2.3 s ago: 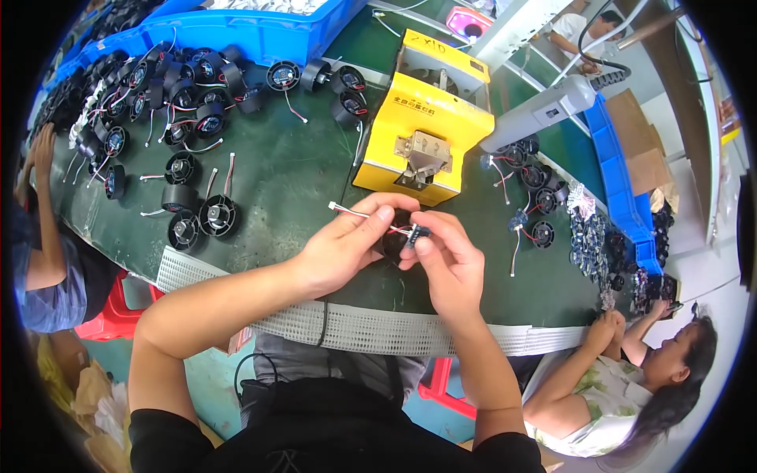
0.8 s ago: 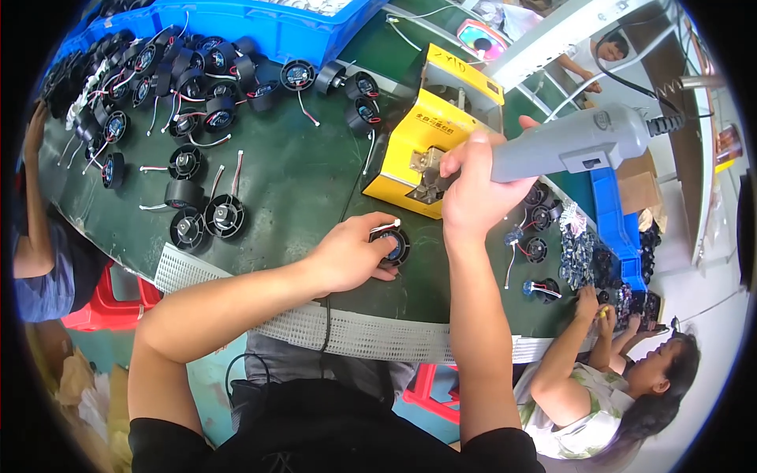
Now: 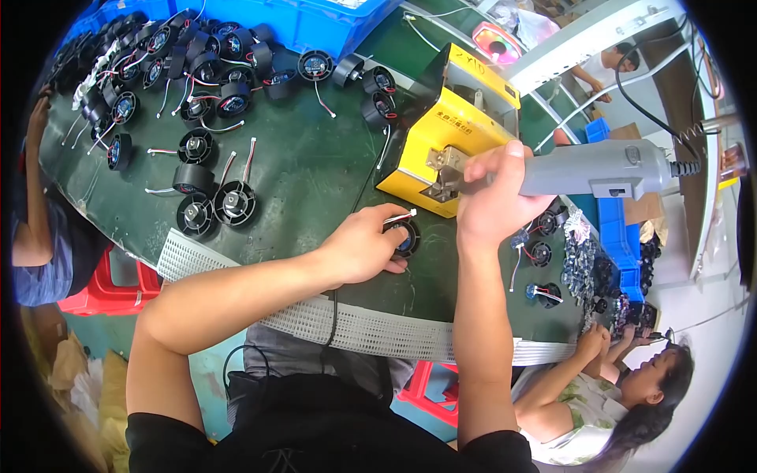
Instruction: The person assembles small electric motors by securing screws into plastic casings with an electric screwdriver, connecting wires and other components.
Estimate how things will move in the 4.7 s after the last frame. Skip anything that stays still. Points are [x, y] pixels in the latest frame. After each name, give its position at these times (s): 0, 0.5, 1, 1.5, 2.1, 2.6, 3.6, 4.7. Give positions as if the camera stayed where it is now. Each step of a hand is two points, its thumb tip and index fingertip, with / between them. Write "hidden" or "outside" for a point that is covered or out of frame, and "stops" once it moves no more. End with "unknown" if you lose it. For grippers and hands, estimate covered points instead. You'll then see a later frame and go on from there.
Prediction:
grey electric screwdriver: [574, 170] [563, 193] [544, 220] [542, 223] [541, 223] [541, 223] [539, 220] [567, 198]
black round motor with wires: [399, 237] [397, 234] [399, 235] [399, 232] [397, 228] [396, 228] [398, 230] [233, 124]
black round motor with wires: [549, 296] [549, 296] [549, 296] [549, 296] [549, 296] [549, 296] [549, 296] [534, 295]
right hand: [512, 140]/[549, 128] [495, 172]/[533, 155] [473, 202]/[514, 174] [472, 205]/[514, 177] [468, 205]/[508, 175] [469, 204]/[509, 175] [457, 202]/[500, 172] [524, 294]/[550, 279]

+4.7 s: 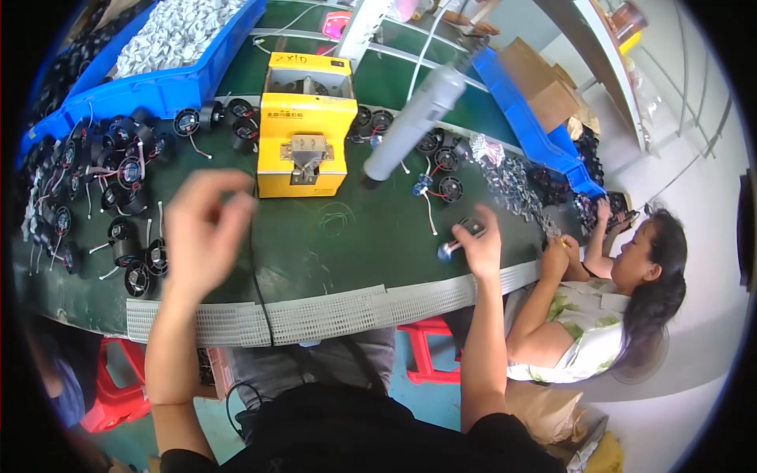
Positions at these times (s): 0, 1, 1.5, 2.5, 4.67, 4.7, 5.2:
grey electric screwdriver: [414, 122] [414, 122] [414, 122] [414, 122] [387, 148] [383, 151] [358, 163]
black round motor with wires: [470, 229] [280, 228] [282, 226] [292, 238] stops
left hand: [243, 208]/[238, 183] [276, 218]/[298, 199] [278, 220]/[299, 196] [292, 273]/[313, 197] [293, 226]/[300, 220] stops
right hand: [454, 231]/[475, 208] [307, 225]/[316, 231] [332, 229]/[337, 212] [300, 240]/[312, 210] [317, 156]/[359, 114] [312, 165]/[353, 121] [296, 188]/[325, 145]

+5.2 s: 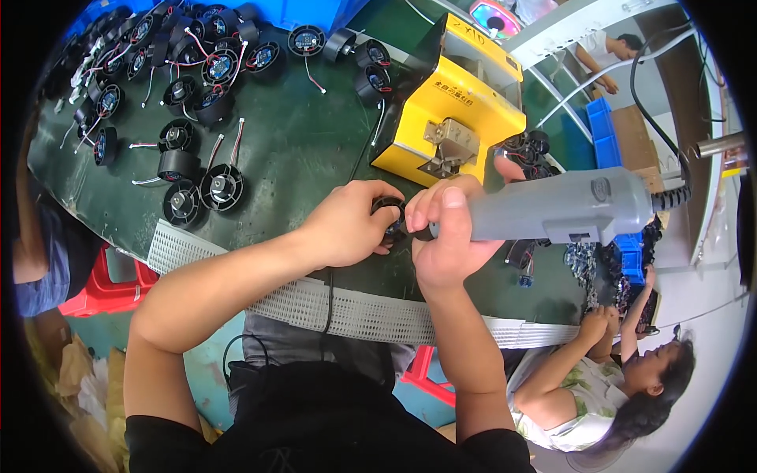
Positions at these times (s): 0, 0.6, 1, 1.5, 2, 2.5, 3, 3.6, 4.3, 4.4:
grey electric screwdriver: [544, 208] [614, 180] [614, 180] [614, 180] [614, 180] [614, 180] [614, 180] [614, 180] [605, 144] [604, 134]
black round motor with wires: [388, 220] [286, 110] [238, 93] stops
black round motor with wires: [520, 253] [472, 264] [434, 272] [388, 227] [389, 232] [398, 227] [411, 231] [416, 230] [390, 222] [389, 221]
left hand: [395, 210]/[398, 205] [306, 121]/[305, 86] [439, 260]/[447, 250] [419, 243]/[424, 223] [398, 182]/[413, 224] [408, 194]/[429, 209] [410, 206]/[438, 200] [421, 250]/[438, 194] [398, 218]/[404, 208] [397, 217]/[403, 209]
right hand: [451, 190]/[494, 154] [497, 238]/[534, 219] [420, 281]/[461, 253] [436, 254]/[431, 249] [408, 265]/[420, 269] [430, 251]/[441, 232] [417, 239]/[428, 223] [419, 231]/[439, 210] [551, 121]/[579, 113] [535, 106]/[565, 99]

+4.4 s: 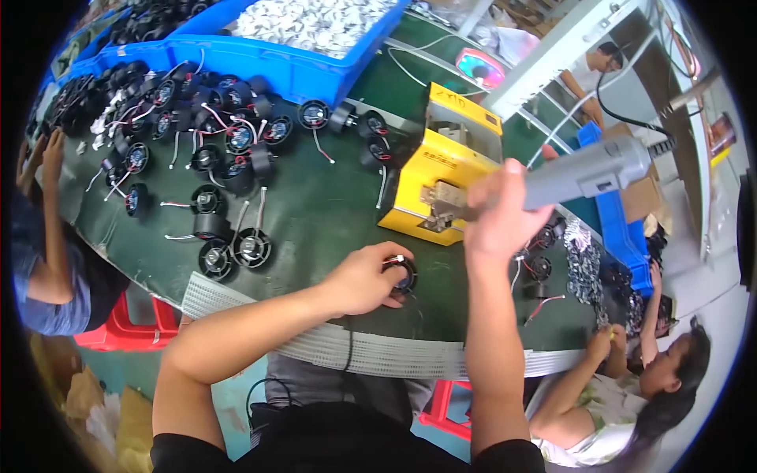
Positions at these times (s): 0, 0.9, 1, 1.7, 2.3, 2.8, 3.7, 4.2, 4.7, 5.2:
grey electric screwdriver: [568, 179] [528, 243] [527, 242] [555, 224] stops
black round motor with wires: [399, 274] [401, 271] [401, 272] [338, 209] [257, 132] stops
black round motor with wires: [536, 290] [536, 290] [536, 290] [536, 290] [447, 319] [406, 271] [394, 270] [399, 263] [421, 273] [423, 270]
left hand: [405, 270]/[411, 263] [405, 265]/[410, 260] [404, 266]/[409, 260] [345, 216]/[348, 194] [439, 309]/[445, 284] [403, 252]/[421, 244] [395, 227]/[412, 258] [402, 231]/[417, 233] [414, 251]/[425, 238] [427, 277]/[438, 241]
right hand: [510, 163]/[540, 148] [459, 238]/[491, 206] [457, 238]/[490, 207] [488, 277]/[520, 245] [433, 327]/[502, 271] [417, 300]/[472, 232] [416, 273]/[424, 280] [441, 272]/[446, 250] [430, 278]/[436, 264] [423, 270]/[442, 254]

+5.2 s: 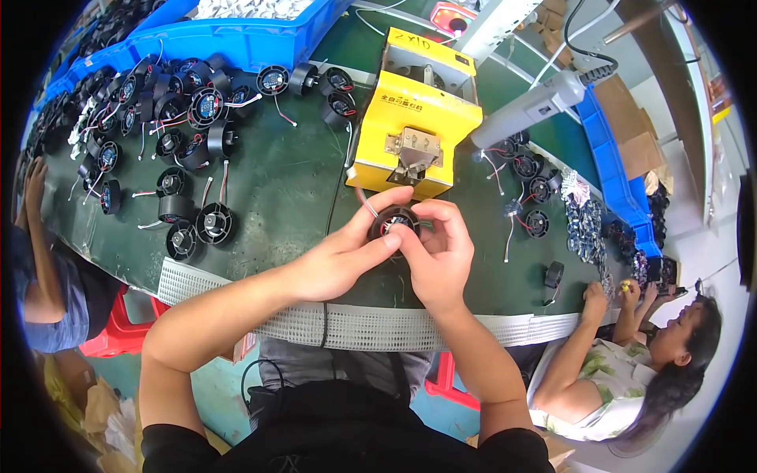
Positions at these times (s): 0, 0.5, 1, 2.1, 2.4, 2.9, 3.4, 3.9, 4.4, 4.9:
grey electric screwdriver: [528, 109] [528, 109] [527, 95] [503, 181] [496, 174] [475, 177] [523, 109] stops
black round motor with wires: [395, 228] [372, 235] [370, 231] [376, 224] [373, 223] [359, 225] [252, 125] stops
black round motor with wires: [552, 276] [552, 276] [552, 276] [552, 276] [552, 276] [552, 276] [522, 274] [385, 230] [368, 224] [369, 221]
left hand: [396, 234]/[408, 194] [377, 237]/[387, 215] [374, 228]/[384, 213] [373, 221]/[383, 210] [372, 219]/[382, 210] [363, 217]/[374, 207] [374, 224]/[381, 207] [380, 239]/[400, 207] [360, 193]/[389, 200] [360, 195]/[386, 196]
right hand: [394, 227]/[414, 208] [484, 113]/[518, 98] [461, 96]/[490, 80] [434, 170]/[473, 133] [421, 171]/[454, 135] [389, 202]/[415, 160] [498, 278]/[530, 259] [405, 228]/[403, 215] [392, 240]/[405, 244] [416, 238]/[425, 222]

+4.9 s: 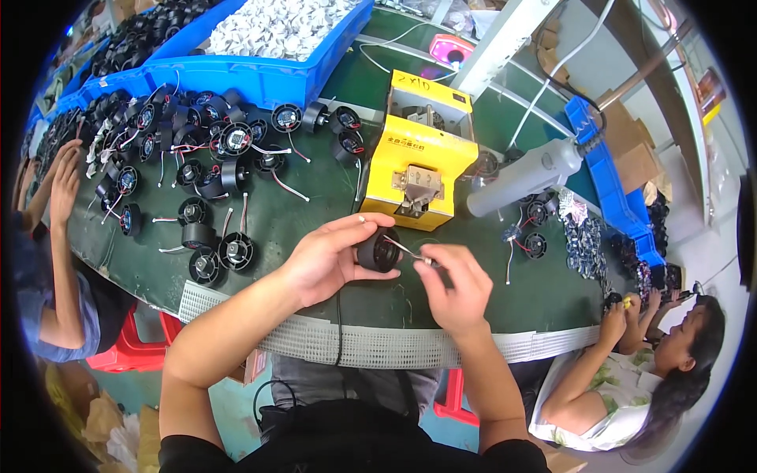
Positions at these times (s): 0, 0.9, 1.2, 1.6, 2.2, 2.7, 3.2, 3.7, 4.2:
grey electric screwdriver: [524, 177] [524, 177] [524, 177] [562, 157] [515, 191] [498, 212] [459, 203] [500, 155] [500, 155]
black round motor with wires: [378, 248] [391, 258] [390, 263] [381, 260] [379, 253] [379, 254] [352, 239] [248, 201] [248, 201]
black round motor with wires: [533, 245] [533, 245] [533, 245] [533, 245] [533, 245] [533, 245] [533, 245] [480, 282] [399, 272]
left hand: [370, 226]/[394, 226] [379, 249]/[409, 222] [399, 265]/[407, 235] [386, 259]/[394, 244] [383, 250]/[386, 238] [383, 247]/[386, 239] [345, 227]/[351, 210] [386, 283]/[396, 245] [396, 260]/[420, 250]
right hand: [421, 263]/[429, 248] [394, 268]/[406, 250] [416, 251]/[430, 232] [515, 144]/[540, 127] [466, 180]/[485, 151] [431, 212]/[455, 177] [451, 238]/[460, 183] [466, 274]/[482, 254] [421, 274]/[430, 248]

